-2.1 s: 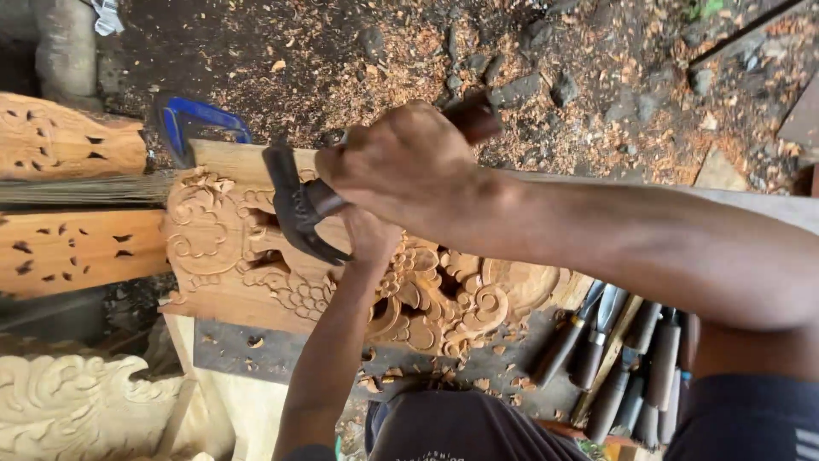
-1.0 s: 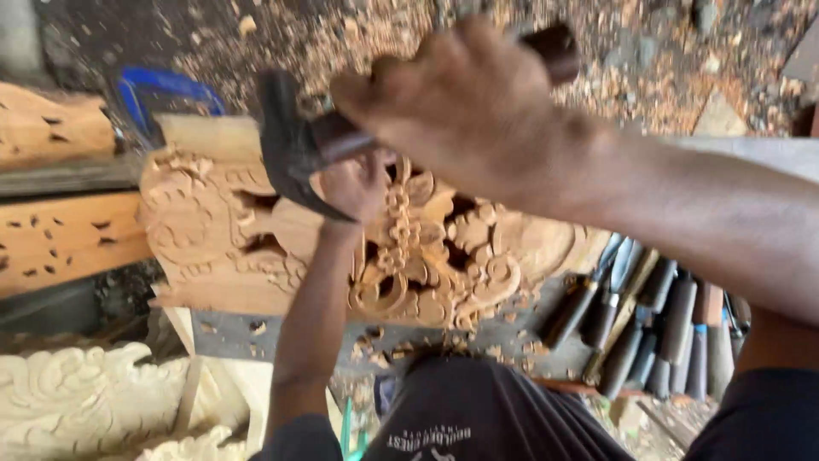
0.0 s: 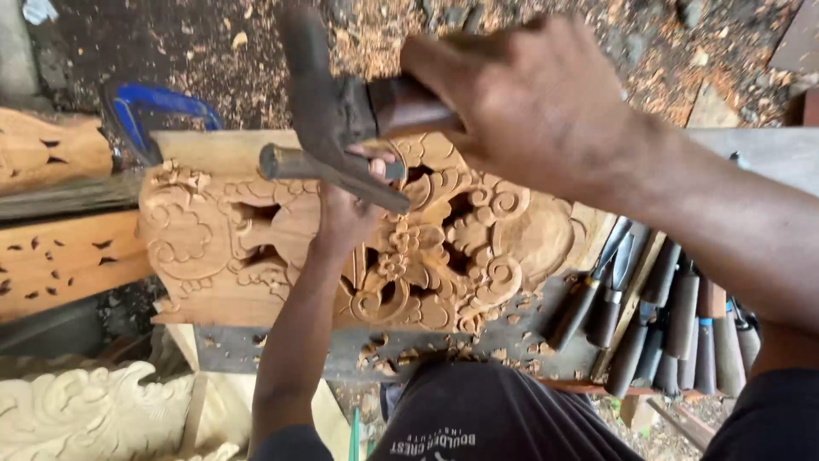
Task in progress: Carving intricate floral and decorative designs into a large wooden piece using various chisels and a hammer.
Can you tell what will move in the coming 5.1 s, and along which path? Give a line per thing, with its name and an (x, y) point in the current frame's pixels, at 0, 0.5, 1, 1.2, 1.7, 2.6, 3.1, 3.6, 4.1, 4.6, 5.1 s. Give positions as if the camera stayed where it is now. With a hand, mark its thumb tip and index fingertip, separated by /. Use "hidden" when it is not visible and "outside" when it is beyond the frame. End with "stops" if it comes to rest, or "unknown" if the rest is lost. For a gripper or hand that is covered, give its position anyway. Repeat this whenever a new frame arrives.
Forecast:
claw hammer with dark wooden handle: (403, 105) (96, 162) (372, 134) (325, 122) (373, 179) (366, 203) (376, 197) (614, 173) (688, 249) outside (688, 196)
wide chisel with brown wooden handle: (326, 165) (333, 166) (339, 166) (341, 166) hidden hidden hidden (271, 152) (509, 165) (532, 169) (524, 167)
left hand: (381, 171)/(374, 160) (398, 193)/(389, 175) (384, 168)/(383, 160) (380, 172)/(383, 162) (394, 179)/(386, 165) (398, 176)/(388, 171) (391, 154)/(373, 157) (323, 167)/(294, 142) (500, 164)/(500, 137) (565, 184)/(549, 159) (559, 184)/(535, 155)
right hand: (431, 81)/(432, 77) (249, 173)/(261, 61) (397, 120)/(412, 111) (372, 100)/(367, 67) (409, 152)/(423, 139) (418, 160)/(412, 155) (385, 182)/(419, 167) (550, 215)/(568, 208) (607, 231)/(645, 224) (705, 218)/(730, 215) (640, 217)/(651, 196)

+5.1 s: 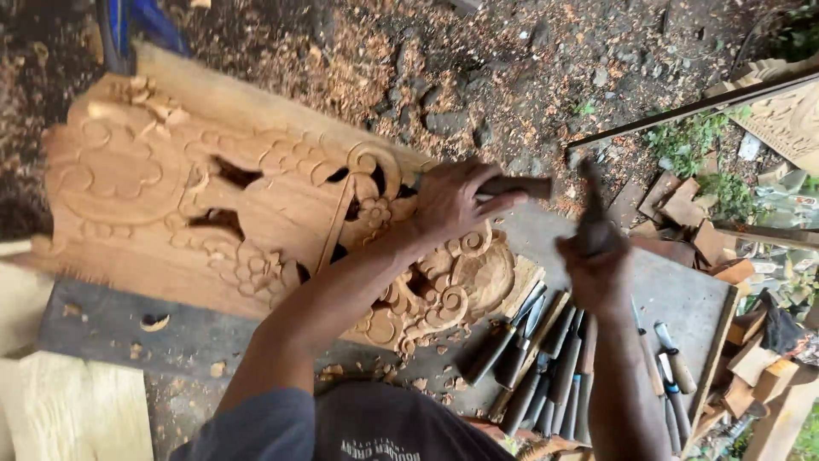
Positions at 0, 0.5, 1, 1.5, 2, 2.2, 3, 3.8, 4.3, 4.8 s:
claw hammer with dark wooden handle: (595, 228) (619, 249) (683, 203) (692, 225) (593, 210) (660, 194) (538, 209) (420, 148) (356, 111) (431, 132)
wide chisel with brown wooden handle: (493, 187) (501, 202) (502, 177) (496, 184) (488, 176) (493, 170) (344, 81) (282, 147) (278, 164) (284, 146)
left hand: (520, 202)/(500, 181) (529, 224)/(517, 193) (531, 190)/(516, 158) (527, 205)/(517, 168) (519, 203)/(506, 162) (520, 188)/(509, 148) (358, 109)/(346, 94) (346, 157)/(340, 145) (367, 162)/(355, 156) (339, 158)/(337, 165)
right hand: (562, 242)/(572, 226) (577, 262)/(618, 196) (582, 219)/(607, 200) (612, 232)/(639, 223) (562, 233)/(575, 196) (593, 213)/(622, 177) (493, 221)/(501, 216) (436, 164)/(436, 140) (395, 113)/(414, 99) (458, 127)/(461, 112)

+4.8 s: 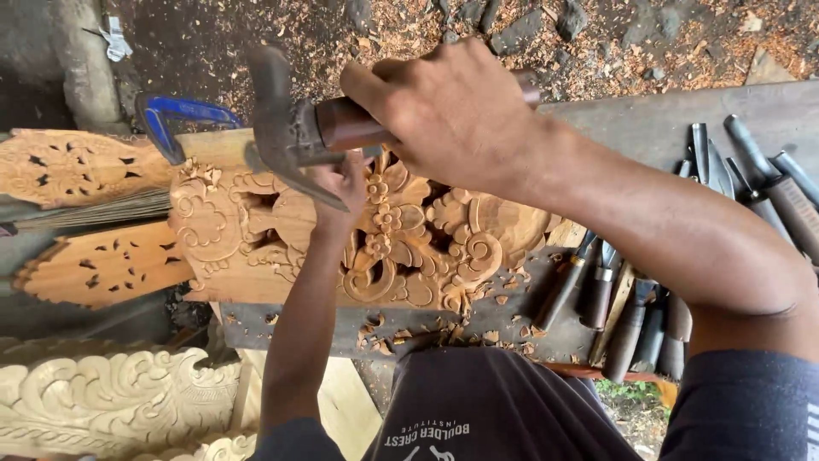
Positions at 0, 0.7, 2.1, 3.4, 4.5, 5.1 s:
claw hammer with dark wooden handle: (348, 124) (230, 170) (316, 115) (588, 238) (536, 367) (548, 361)
left hand: (353, 149)/(357, 154) (390, 154)/(362, 139) (353, 141)/(346, 141) (336, 153)/(320, 143) (733, 129)/(744, 135) (675, 162)/(684, 164)
right hand: (383, 104)/(374, 89) (306, 145)/(245, 95) (392, 80)/(367, 73) (581, 261)/(578, 227) (548, 401)/(554, 377) (553, 395)/(562, 374)

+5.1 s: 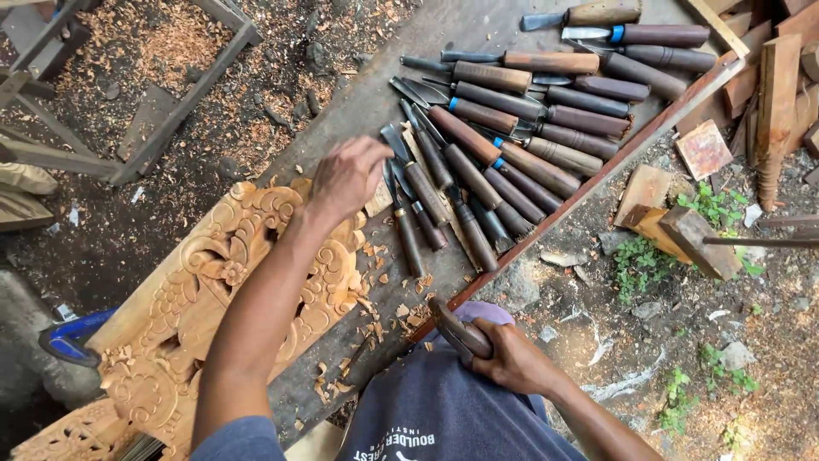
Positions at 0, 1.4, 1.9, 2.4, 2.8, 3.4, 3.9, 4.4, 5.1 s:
claw hammer with dark wooden handle: (471, 338) (399, 215) (313, 162) (368, 152) (366, 219) (334, 212) stops
flat chisel with dark wooden handle: (420, 184) (260, 224) (238, 229) (271, 236) (178, 351) (190, 343) (337, 298) (422, 196) (422, 196)
left hand: (382, 161)/(392, 156) (253, 217)/(259, 197) (230, 228)/(243, 217) (266, 253)/(255, 240) (184, 334)/(182, 340) (192, 334)/(185, 337) (346, 313)/(325, 282) (195, 295)/(163, 291) (182, 303)/(161, 300)
right hand: (471, 364)/(472, 341) (353, 287)/(324, 234) (286, 208)/(272, 199) (332, 217)/(334, 207) (340, 258)/(327, 225) (248, 277)/(246, 257) (337, 319)/(334, 282) (445, 154)/(460, 120) (490, 162)/(495, 153)

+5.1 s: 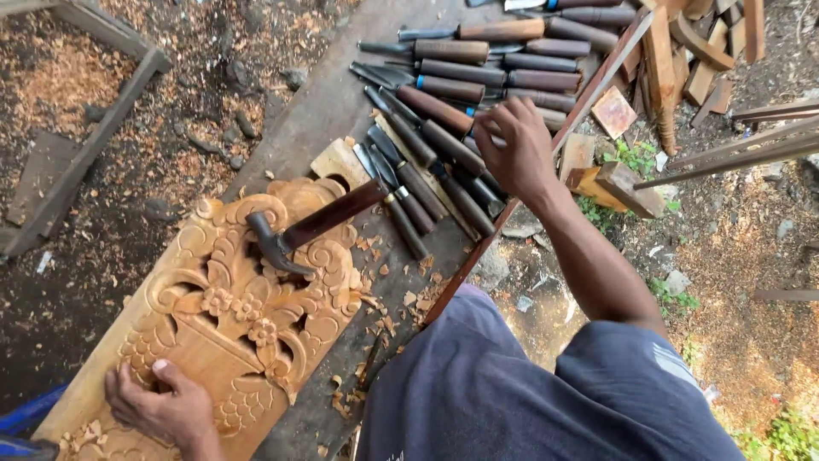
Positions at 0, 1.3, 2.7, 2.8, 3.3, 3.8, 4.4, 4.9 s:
left hand: (158, 370)/(130, 374) (159, 369)/(135, 371) (155, 366)/(133, 367) (156, 363)/(139, 368) (153, 361)/(132, 365) (154, 360)/(132, 364) (149, 361)/(124, 366) (142, 363)/(120, 367)
right hand: (476, 132)/(478, 123) (476, 177)/(489, 155) (563, 66)/(581, 52) (547, 87)/(567, 63) (489, 99)/(493, 66) (475, 103)/(478, 78) (489, 129)/(484, 125) (460, 158)/(462, 135)

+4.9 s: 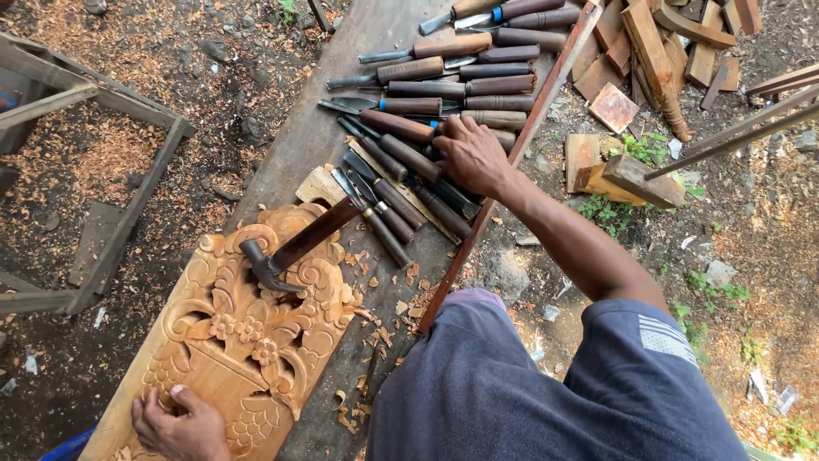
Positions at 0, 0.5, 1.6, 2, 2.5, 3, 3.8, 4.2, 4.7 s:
claw hammer with dark wooden handle: (305, 239) (305, 239) (315, 251) (317, 247) (99, 399) (117, 403) (52, 450) outside (127, 365)
narrow chisel with long grey-brown handle: hidden hidden (165, 407) (155, 420) (208, 403) (213, 408) hidden hidden (171, 438)
left hand: (176, 391)/(159, 395) (179, 395)/(162, 397) (187, 363)/(178, 370) (182, 373)/(175, 376) (220, 379)/(210, 373) (225, 377)/(220, 378) (205, 357)/(170, 377) (219, 358)/(202, 369) (195, 378)/(190, 374)
right hand: (440, 165)/(440, 144) (436, 152)/(448, 134) (313, 271)/(280, 250) (312, 262)/(302, 232) (113, 349)/(96, 349) (116, 370)/(101, 365) (71, 414)/(45, 399) (71, 409)/(56, 406) (130, 329)/(106, 332)

